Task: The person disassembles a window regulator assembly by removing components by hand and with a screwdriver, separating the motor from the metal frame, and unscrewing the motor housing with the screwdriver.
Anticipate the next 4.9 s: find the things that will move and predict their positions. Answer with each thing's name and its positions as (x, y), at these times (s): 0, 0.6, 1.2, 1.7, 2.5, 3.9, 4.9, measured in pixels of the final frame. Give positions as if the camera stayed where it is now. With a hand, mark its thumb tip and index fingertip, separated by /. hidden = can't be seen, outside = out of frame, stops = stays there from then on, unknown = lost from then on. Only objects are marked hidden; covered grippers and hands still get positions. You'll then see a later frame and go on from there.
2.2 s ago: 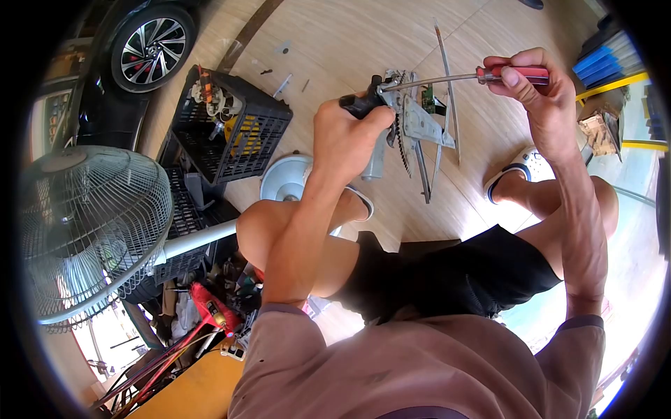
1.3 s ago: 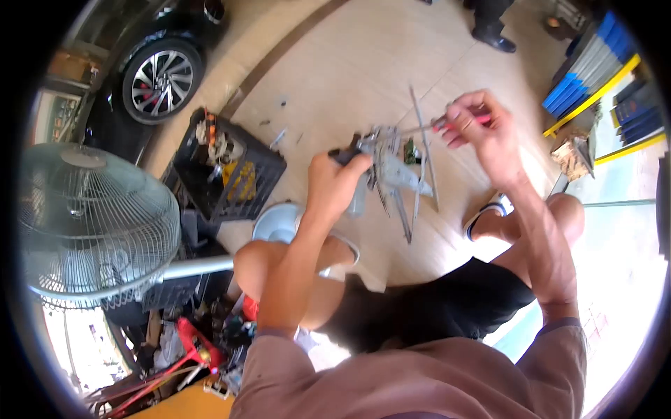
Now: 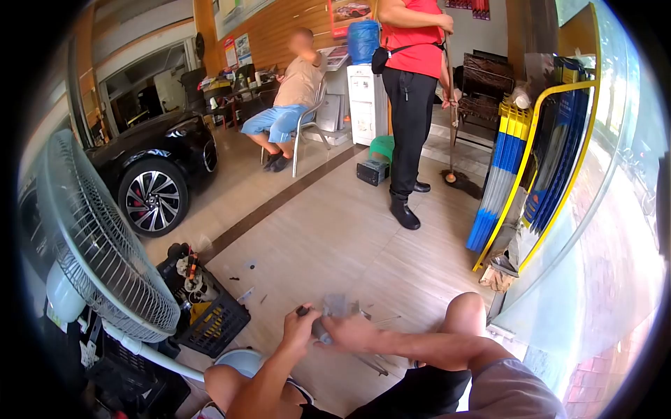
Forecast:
metal window regulator with motor: (329, 316) (314, 324) (298, 313) (279, 305) (288, 321) (269, 339) (265, 334)
left hand: (318, 311)/(314, 305) (301, 313)/(294, 319) (282, 322)/(278, 306) (276, 315)/(269, 299) (278, 333)/(270, 319) (273, 349)/(267, 341) (271, 343)/(258, 335)
right hand: (319, 347)/(331, 327) (307, 340)/(315, 328) (293, 316)/(290, 303) (285, 304)/(281, 291) (295, 324)/(287, 311) (285, 284)/(281, 284) (292, 229)/(285, 233)

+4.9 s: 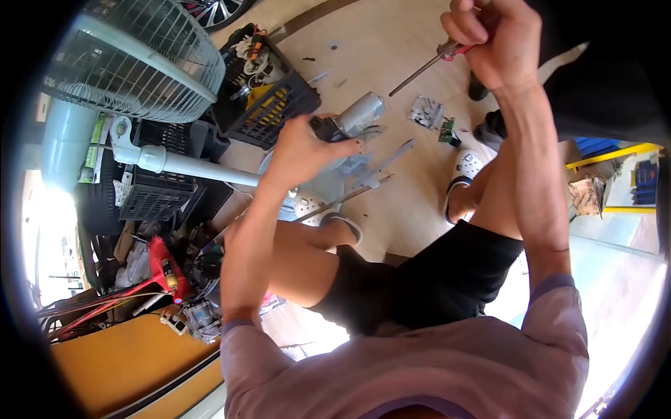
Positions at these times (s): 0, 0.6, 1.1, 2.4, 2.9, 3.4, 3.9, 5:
metal window regulator with motor: (349, 130) (350, 145) (351, 153) (351, 151) (351, 149) (350, 151) (356, 154) (362, 145)
red-handled screwdriver: (443, 53) (437, 60) (395, 92) (398, 90) (397, 90) (401, 90) (424, 81) (402, 71)
left hand: (356, 146)/(338, 130) (360, 163)/(349, 142) (361, 170)/(350, 146) (362, 168)/(349, 149) (362, 168)/(350, 146) (359, 170)/(339, 145) (360, 171)/(355, 147) (365, 165)/(355, 144)
right hand: outside outside (440, 3)/(421, 8) (447, 9)/(430, 14) (450, 15)/(422, 14) (433, 11)/(411, 25) (443, 24)/(411, 44) (448, 11)/(425, 36)

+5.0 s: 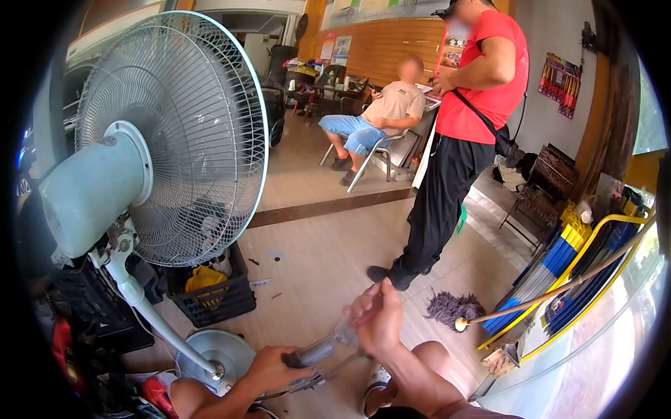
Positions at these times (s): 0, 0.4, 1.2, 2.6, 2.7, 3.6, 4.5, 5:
metal window regulator with motor: (311, 358) (311, 361) (317, 363) (322, 361) (322, 363) (323, 368) (331, 373) (348, 377)
red-handled screwdriver: (354, 317) (354, 318) (354, 319) hidden hidden (354, 325) (382, 355) (402, 370)
left hand: (315, 373)/(304, 357) (316, 375)/(305, 359) (317, 379)/(308, 361) (324, 376)/(315, 359) (324, 377)/(314, 360) (323, 384)/(312, 363) (325, 389)/(324, 367) (338, 389)/(341, 371)
right hand: (390, 280)/(373, 296) (383, 281)/(374, 298) (386, 277)/(370, 296) (404, 277)/(384, 291) (403, 277)/(385, 291) (381, 280)/(369, 291) (396, 346)/(394, 354) (408, 368)/(402, 369)

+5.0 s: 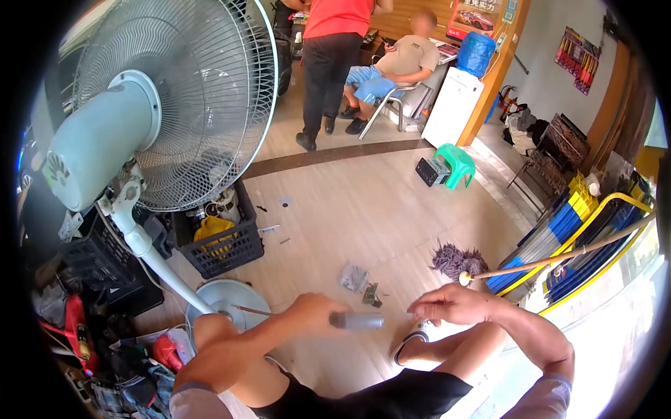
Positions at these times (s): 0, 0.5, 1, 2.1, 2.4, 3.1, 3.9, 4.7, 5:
metal window regulator with motor: (356, 321) (359, 329) (356, 328) (359, 332) (355, 328) (352, 325) (352, 322) (347, 319) (341, 313)
red-handled screwdriver: (411, 313) (410, 320) (405, 320) (407, 322) (407, 313) (403, 310) (405, 306) (398, 291) (391, 290)
left hand: (346, 333)/(349, 314) (348, 341)/(351, 324) (347, 341)/(351, 322) (348, 344)/(355, 325) (346, 341)/(350, 323) (343, 338)/(345, 321) (341, 335)/(343, 318) (338, 332)/(339, 314) (335, 326)/(336, 309)
right hand: (417, 311)/(410, 313) (414, 319)/(415, 329) (412, 321)/(408, 323) (413, 328)/(412, 321) (412, 323)/(415, 304) (407, 322)/(411, 301) (406, 300)/(409, 296) (411, 264)/(408, 265) (410, 258)/(401, 260)

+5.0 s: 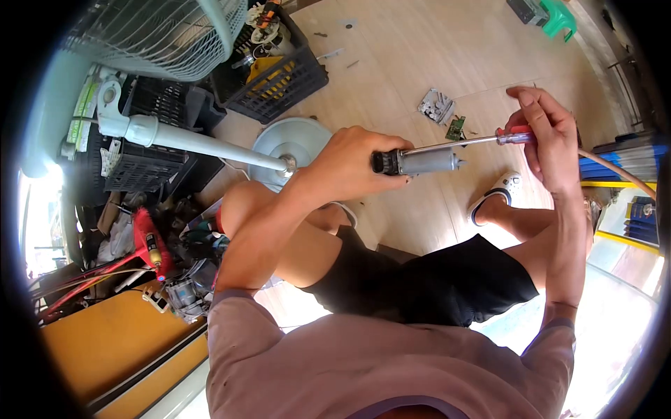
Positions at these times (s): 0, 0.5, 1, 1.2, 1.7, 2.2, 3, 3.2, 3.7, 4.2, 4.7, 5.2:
metal window regulator with motor: (414, 161) (417, 151) (421, 142) (426, 144) (430, 147) (432, 151) stops
red-handled screwdriver: (491, 139) (496, 132) (504, 133) (505, 136) (511, 129) stops
left hand: (404, 182)/(408, 154) (411, 170)/(411, 140) (420, 162)/(419, 131) (422, 163)/(422, 133) (424, 165)/(425, 134) (426, 171)/(429, 139) stops
right hand: (524, 96)/(508, 96) (544, 93)/(528, 91) (540, 118)/(540, 102) (545, 110)/(533, 112) (547, 113)/(541, 96) (551, 113)/(541, 102) (536, 123)/(541, 102) (534, 123)/(541, 106) (533, 120)/(542, 97) (536, 114)/(539, 98) (537, 124)/(539, 107) (537, 125)/(541, 109)

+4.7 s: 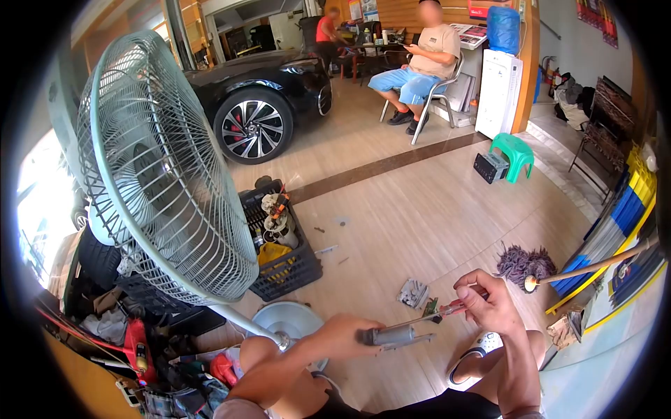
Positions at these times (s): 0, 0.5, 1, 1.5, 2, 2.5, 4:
metal window regulator with motor: (388, 337) (389, 336) (390, 336) (390, 330) (393, 329) (395, 322) (393, 328)
red-handled screwdriver: (436, 314) (436, 313) (439, 314) (439, 309) (445, 305) stops
left hand: (379, 352)/(385, 330) (381, 350)/(384, 329) (382, 351)/(384, 329) (383, 344)/(384, 323) (385, 345)/(388, 323) (387, 339)/(390, 316) (383, 346)/(387, 324)
right hand: (456, 302)/(459, 289) (455, 303)/(459, 290) (453, 302)/(459, 289) (455, 299)/(460, 287) (472, 272)/(475, 259) (465, 282)/(469, 277) (458, 287)/(463, 276)

